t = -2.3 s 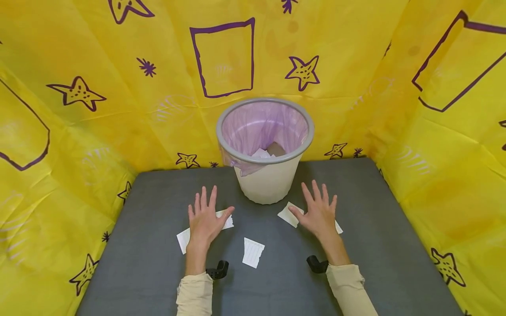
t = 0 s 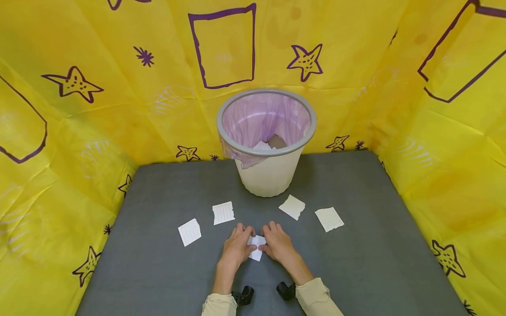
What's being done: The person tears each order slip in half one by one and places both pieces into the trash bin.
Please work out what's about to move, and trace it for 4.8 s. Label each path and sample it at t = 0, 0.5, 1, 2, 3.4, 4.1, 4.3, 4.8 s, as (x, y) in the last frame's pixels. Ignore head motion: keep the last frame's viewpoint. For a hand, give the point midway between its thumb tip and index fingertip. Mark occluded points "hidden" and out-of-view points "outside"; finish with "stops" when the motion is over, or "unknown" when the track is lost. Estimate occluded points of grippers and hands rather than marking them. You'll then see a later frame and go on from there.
white paper order slip: (256, 247) (258, 248) (261, 227) (261, 221) (225, 219) (200, 214) (202, 204) (196, 159)
white paper slip half: hidden hidden hidden (267, 221) (303, 214) (329, 205) (332, 193) (337, 159)
left hand: (251, 244) (253, 244) (255, 223) (252, 211) (216, 211) (192, 206) (193, 196) (191, 149)
right hand: (258, 245) (262, 244) (259, 226) (263, 212) (304, 204) (332, 196) (334, 186) (338, 150)

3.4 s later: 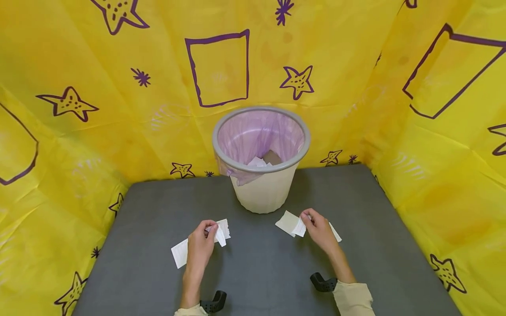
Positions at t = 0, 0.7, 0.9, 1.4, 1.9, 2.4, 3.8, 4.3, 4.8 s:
white paper order slip: (221, 236) (195, 231) (196, 220) (191, 174) (190, 156) (209, 132) hidden hidden hidden
white paper slip half: (300, 228) (325, 219) (328, 207) (331, 172) (329, 154) (307, 137) hidden hidden hidden
left hand: (211, 227) (186, 223) (187, 212) (186, 164) (185, 145) (204, 122) (233, 119) (220, 120) (196, 124)
right hand: (300, 218) (328, 209) (329, 199) (331, 164) (327, 142) (303, 126) (279, 120) (298, 118) (320, 118)

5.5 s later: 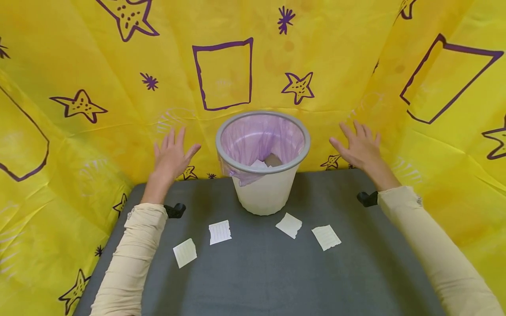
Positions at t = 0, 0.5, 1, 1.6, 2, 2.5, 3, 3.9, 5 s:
white paper order slip: (289, 226) (289, 226) (289, 226) (289, 226) (289, 226) (289, 226) (289, 226) (281, 231) (275, 228)
left hand: (188, 136) (190, 166) (191, 177) (203, 183) (218, 197) (245, 216) (263, 220) (274, 228) (270, 228)
right hand: (335, 131) (334, 159) (328, 169) (319, 179) (304, 195) (286, 213) (285, 218) (278, 234) (271, 230)

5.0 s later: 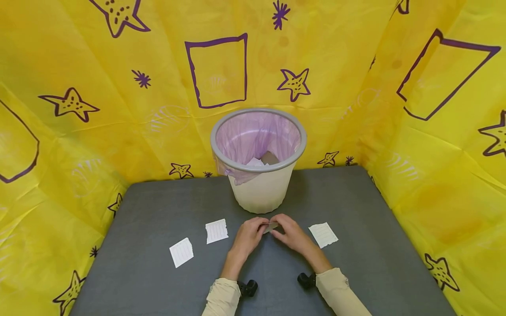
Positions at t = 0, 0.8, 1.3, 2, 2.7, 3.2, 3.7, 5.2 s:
white paper order slip: (271, 227) (267, 226) (269, 225) (253, 222) (222, 222) (201, 218) (191, 212) (198, 130)
white paper slip half: hidden hidden hidden (280, 219) (304, 217) (324, 209) (332, 204) (305, 133)
left hand: (267, 227) (263, 219) (263, 217) (247, 214) (215, 212) (193, 209) (182, 202) (187, 112)
right hand: (268, 229) (265, 221) (267, 215) (275, 208) (300, 206) (322, 199) (330, 192) (302, 117)

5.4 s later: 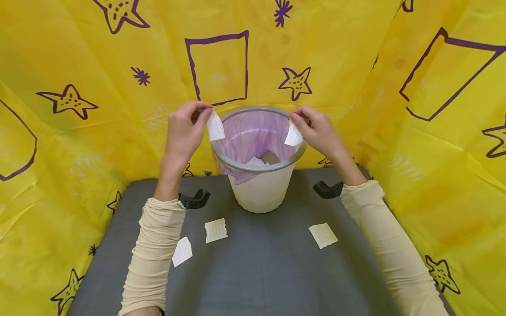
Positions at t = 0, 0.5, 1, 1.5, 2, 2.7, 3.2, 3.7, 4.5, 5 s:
white paper order slip: (215, 126) (240, 133) hidden hidden hidden hidden hidden hidden hidden hidden
white paper slip half: (293, 134) (276, 140) hidden hidden hidden hidden hidden hidden hidden hidden
left hand: (206, 108) (235, 116) (236, 121) (225, 120) (199, 131) (192, 166) (195, 185) (195, 187) (210, 195) (223, 205)
right hand: (290, 117) (270, 123) (276, 124) (280, 125) (307, 128) (315, 160) (328, 179) (326, 183) (301, 194) (271, 210)

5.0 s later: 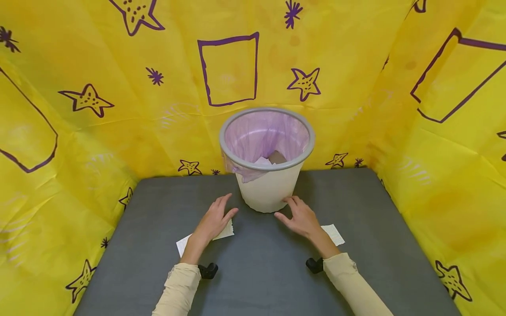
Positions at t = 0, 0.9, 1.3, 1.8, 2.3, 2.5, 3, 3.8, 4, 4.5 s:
white paper order slip: (225, 230) (225, 230) (225, 230) (224, 228) (227, 228) (227, 229) (227, 229) (229, 221) (227, 220) (223, 212)
left hand: (230, 203) (224, 205) (222, 208) (224, 215) (226, 221) (226, 223) (225, 224) (228, 219) (226, 211) (222, 206)
right hand: (277, 209) (233, 224) (227, 222) (225, 223) (227, 227) (227, 227) (227, 225) (229, 222) (229, 217) (221, 208)

